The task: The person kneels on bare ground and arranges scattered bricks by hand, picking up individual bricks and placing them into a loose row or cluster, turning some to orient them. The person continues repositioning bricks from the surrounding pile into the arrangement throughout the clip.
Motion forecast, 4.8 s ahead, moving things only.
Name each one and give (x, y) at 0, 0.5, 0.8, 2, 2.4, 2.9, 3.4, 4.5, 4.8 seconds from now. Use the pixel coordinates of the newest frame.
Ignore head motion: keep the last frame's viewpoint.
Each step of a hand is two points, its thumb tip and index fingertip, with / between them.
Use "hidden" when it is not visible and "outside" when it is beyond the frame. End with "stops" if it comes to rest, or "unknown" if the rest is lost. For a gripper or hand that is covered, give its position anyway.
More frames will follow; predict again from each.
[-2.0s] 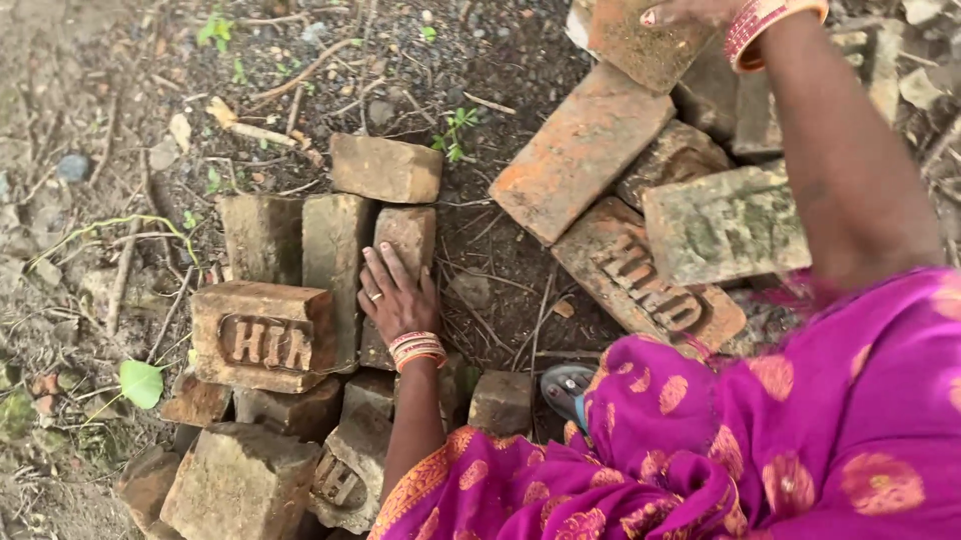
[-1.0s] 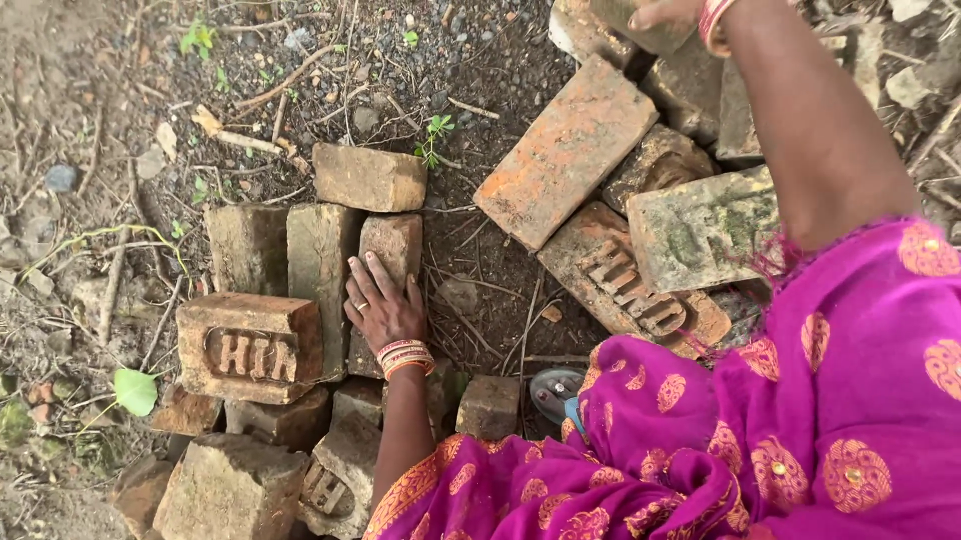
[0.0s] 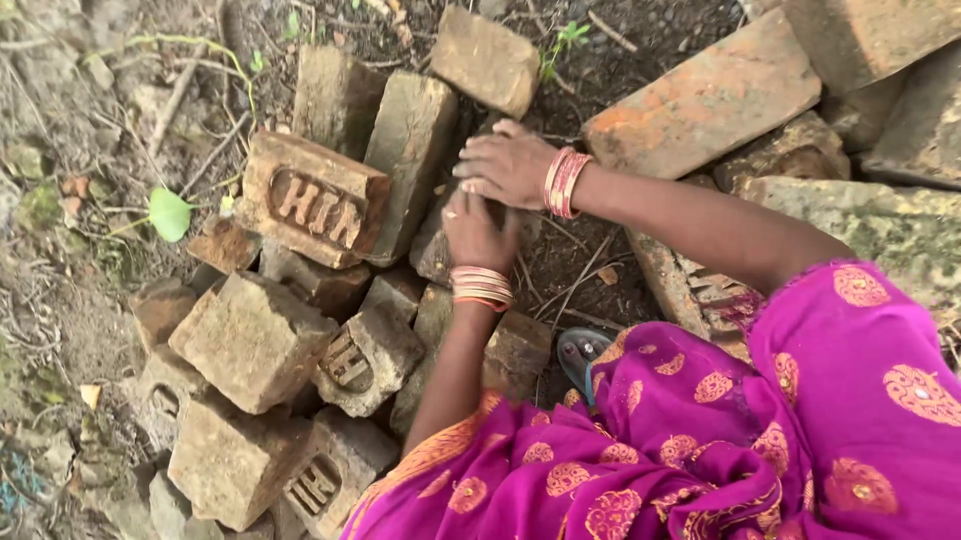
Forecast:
long worn grey-brown brick: (470, 210) (494, 183) (502, 185) (715, 129) (738, 131) (727, 125) (704, 142) stops
tan half brick: (485, 60) (485, 60) (485, 60) (485, 60) (485, 60) (485, 60) (464, 71) (663, 8) (676, 11)
left hand: (516, 207)/(473, 176) (517, 243)/(471, 182) (506, 252)/(463, 190) (679, 210)/(671, 159) (651, 184)/(600, 154) (630, 205)/(583, 164) (500, 317)/(486, 295) (489, 307)/(484, 294) (489, 309)/(484, 299)
right hand: (472, 189)/(462, 167) (515, 211)/(511, 144) (536, 200)/(496, 148) (719, 186)/(716, 62) (643, 166)/(661, 99) (660, 133)/(678, 78) (449, 119)/(456, 34) outside outside

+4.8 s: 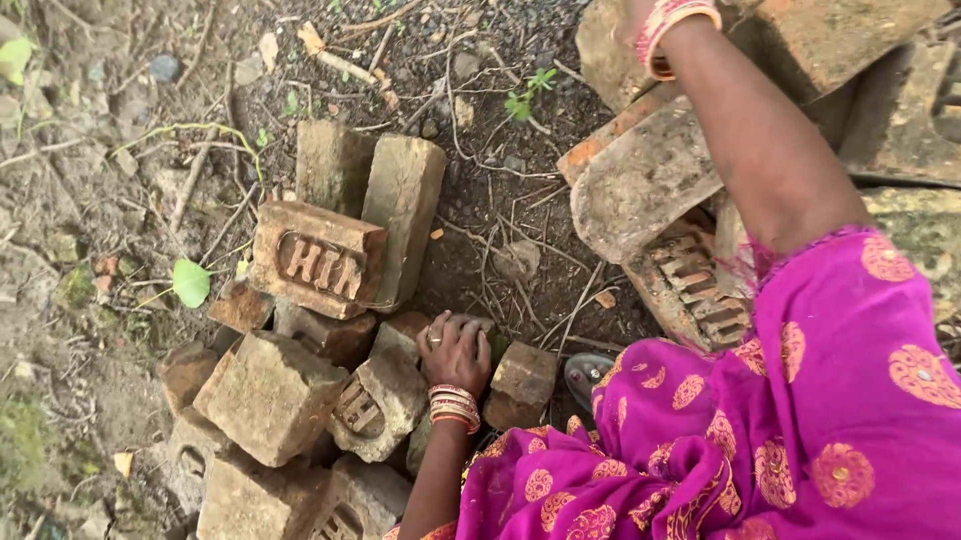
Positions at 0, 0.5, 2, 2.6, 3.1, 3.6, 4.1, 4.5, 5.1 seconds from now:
tan half brick: (623, 50) (624, 52) (606, 35) (628, 29) stops
long dark mossy brick: (451, 382) (451, 382) (451, 382) (451, 382) (452, 375) (469, 360) (467, 370) (475, 365) (459, 364)
left hand: (481, 336)/(475, 327) (483, 335)/(477, 324) (479, 339)/(470, 327) (476, 337)/(464, 316) (496, 335)/(480, 316) (433, 359)/(398, 335) (435, 348)/(415, 326) (431, 356)/(414, 336) (404, 357)/(387, 343)
right hand: (615, 37)/(637, 21) (608, 39)/(642, 23) (586, 56)/outside (487, 209)/(472, 156) (491, 350)/(432, 309) (501, 353)/(431, 320) (504, 360)/(440, 315) (499, 343)/(447, 334) (548, 373)/(491, 361)

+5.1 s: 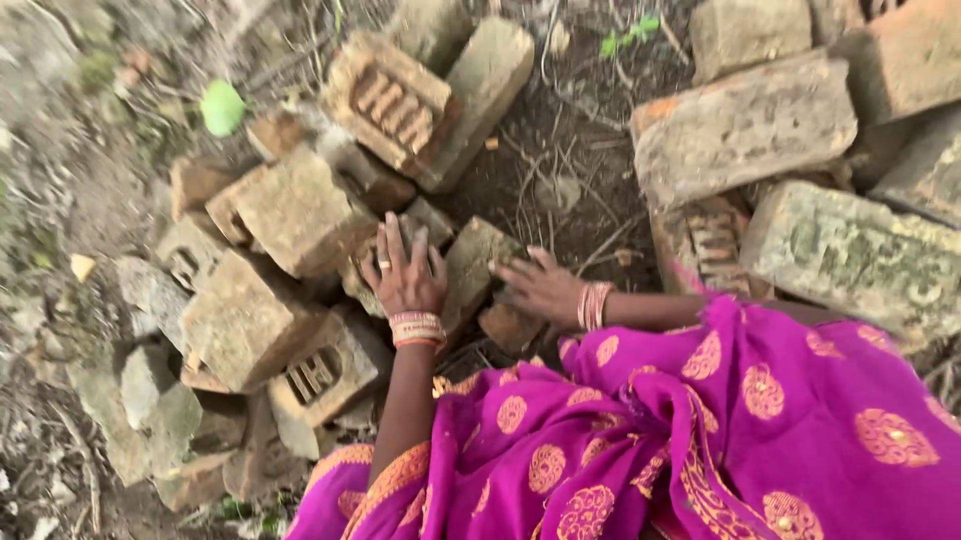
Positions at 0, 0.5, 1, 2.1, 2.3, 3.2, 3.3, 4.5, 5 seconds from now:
small reddish-brown brick piece: (514, 321) (529, 307) (582, 156) (641, 61) (636, 71) (645, 59) (647, 60) (633, 68) (633, 68)
left hand: (431, 250)/(422, 230) (433, 252)/(423, 233) (434, 256)/(424, 235) (435, 254)/(430, 235) (434, 255)/(429, 235) (432, 252)/(425, 233) (434, 250)/(426, 231) (306, 184)/(262, 169) (329, 167)/(285, 146)
right hand: (544, 324)/(499, 292) (547, 328)/(518, 285) (590, 201)/(583, 125) (582, 122)/(588, 34) (604, 109)/(589, 42) (640, 121)/(600, 49) (626, 122)/(595, 48) (350, 142)/(354, 57) (365, 150)/(367, 55)

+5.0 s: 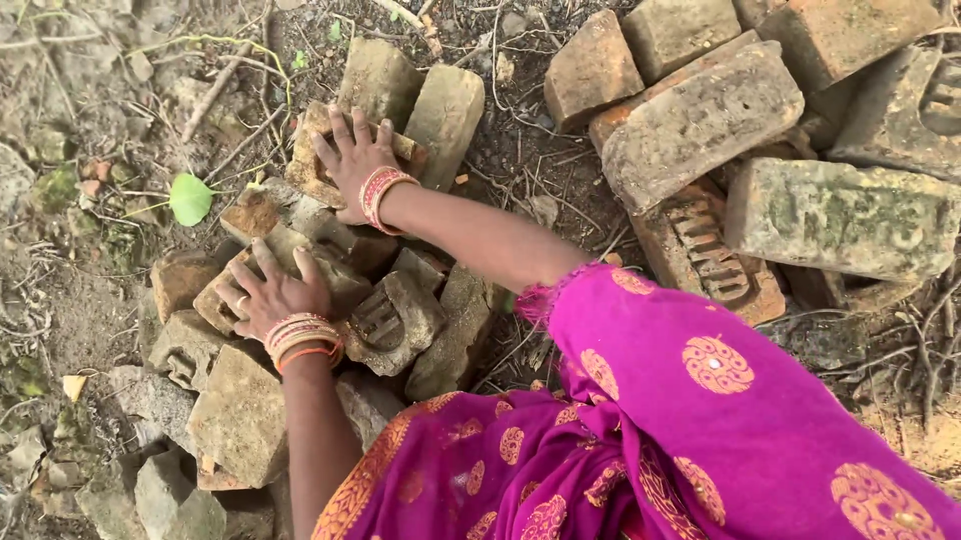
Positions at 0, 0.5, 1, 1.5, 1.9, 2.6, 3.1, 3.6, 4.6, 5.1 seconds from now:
orange brick stamped HIN: (354, 162) (354, 162) (368, 172) (382, 149) (581, 62) (595, 46) (596, 53) (588, 121) stops
chunky plain tan brick block: (300, 285) (300, 285) (300, 285) (300, 285) (300, 285) (300, 285) (300, 285) (300, 285) (297, 329) (411, 256)
left hand: (302, 254)/(255, 242) (300, 262)/(252, 253) (300, 263)/(250, 252) (294, 267)/(247, 259) (288, 268)/(239, 261) (282, 274)/(236, 269) (279, 274)/(233, 271) (280, 291)/(227, 287) (228, 328)/(203, 329) (350, 231)/(353, 210)
right hand: (336, 224)/(315, 131) (369, 238)/(314, 151) (374, 236)/(328, 149) (388, 193)/(368, 96) (573, 126)/(545, 25) (590, 101)/(562, 7) (550, 91)/(544, 28) (355, 235)/(351, 172) (276, 301)/(285, 267) (385, 229)/(385, 162)

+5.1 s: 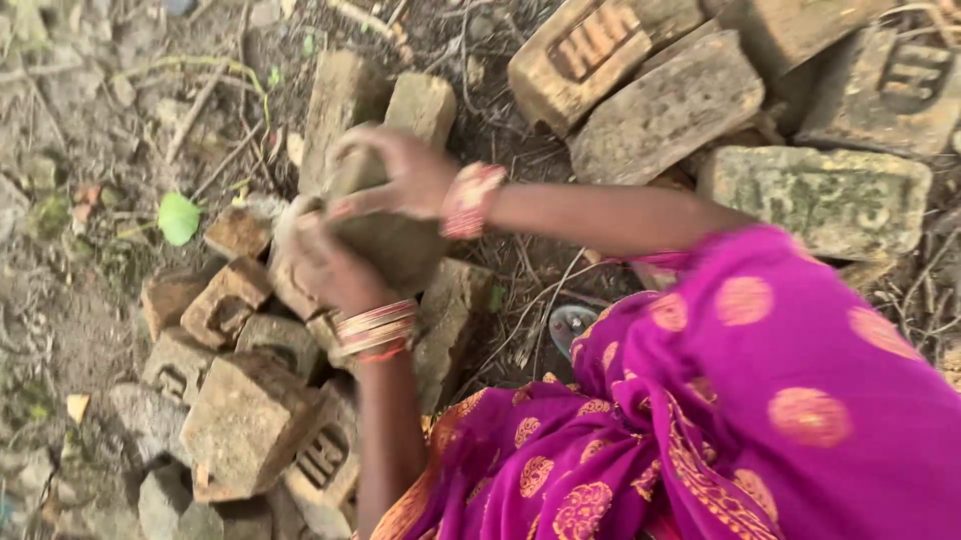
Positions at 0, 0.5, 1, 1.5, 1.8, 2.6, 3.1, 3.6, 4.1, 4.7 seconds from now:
chunky plain tan brick block: (368, 233) (556, 56) (565, 17) (585, 80) (596, 88) stops
broken pale brick stamped HI: (377, 346) (377, 346) (377, 346) (377, 346) (377, 346) (413, 351) (420, 345) (428, 323) stops
left hand: (312, 220)/(314, 204) (529, 53)/(499, 35) (469, 171)/(431, 147) (379, 329)/(334, 334) (374, 324)/(326, 341) (362, 344)/(339, 343) (372, 331)/(343, 335) (391, 311)/(357, 309) (397, 318)/(378, 329) (389, 311)/(394, 307)
right hand: (344, 215)/(340, 158) (528, 36)/outside (525, 24)/outside (558, 84)/(567, 32) (519, 159)/(522, 97) (398, 333)/(405, 300) (422, 331)/(437, 289) (451, 307)/(468, 270) (450, 311)/(465, 272) (448, 319)/(456, 287)

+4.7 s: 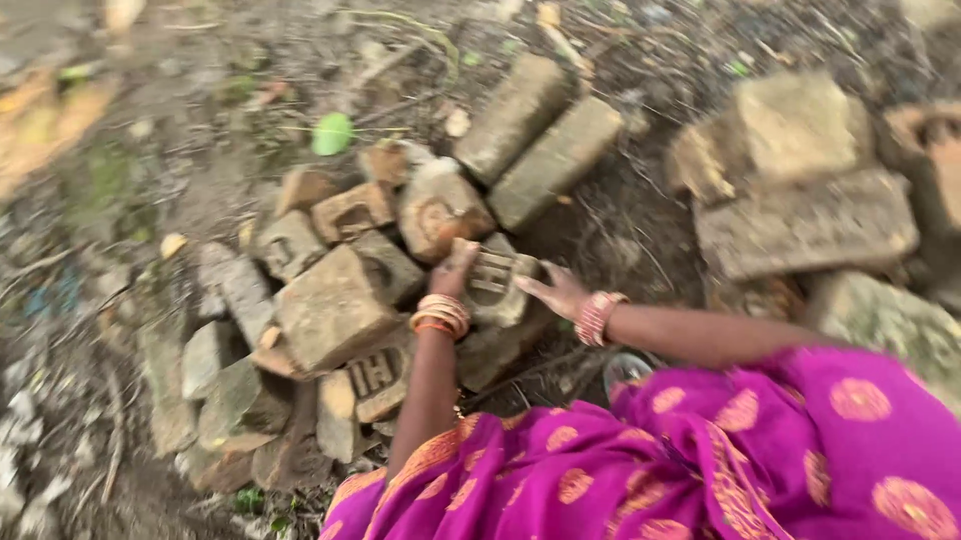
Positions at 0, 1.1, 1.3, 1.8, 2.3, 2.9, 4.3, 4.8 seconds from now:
broken pale brick stamped HI: (495, 283) (798, 289) (813, 280) (798, 276) (832, 254) (781, 249) (822, 284) (822, 284)
long dark mossy brick: (500, 348) (500, 348) (500, 348) (500, 348) (500, 348) (500, 348) (515, 361) (580, 356)
left hand: (472, 248)/(471, 252) (794, 308)/(728, 245) (780, 316)/(733, 248) (788, 327)/(727, 276) (789, 324)/(750, 272) (654, 302)/(642, 246) (515, 393)/(505, 332) (557, 396)/(575, 319)
right hand: (520, 282)/(534, 266) (794, 287)/(853, 263) (784, 282)/(875, 254) (851, 275)/(863, 259) (886, 249)/(887, 235) (824, 218)/(811, 210) (549, 381)/(535, 321) (593, 394)/(596, 320)

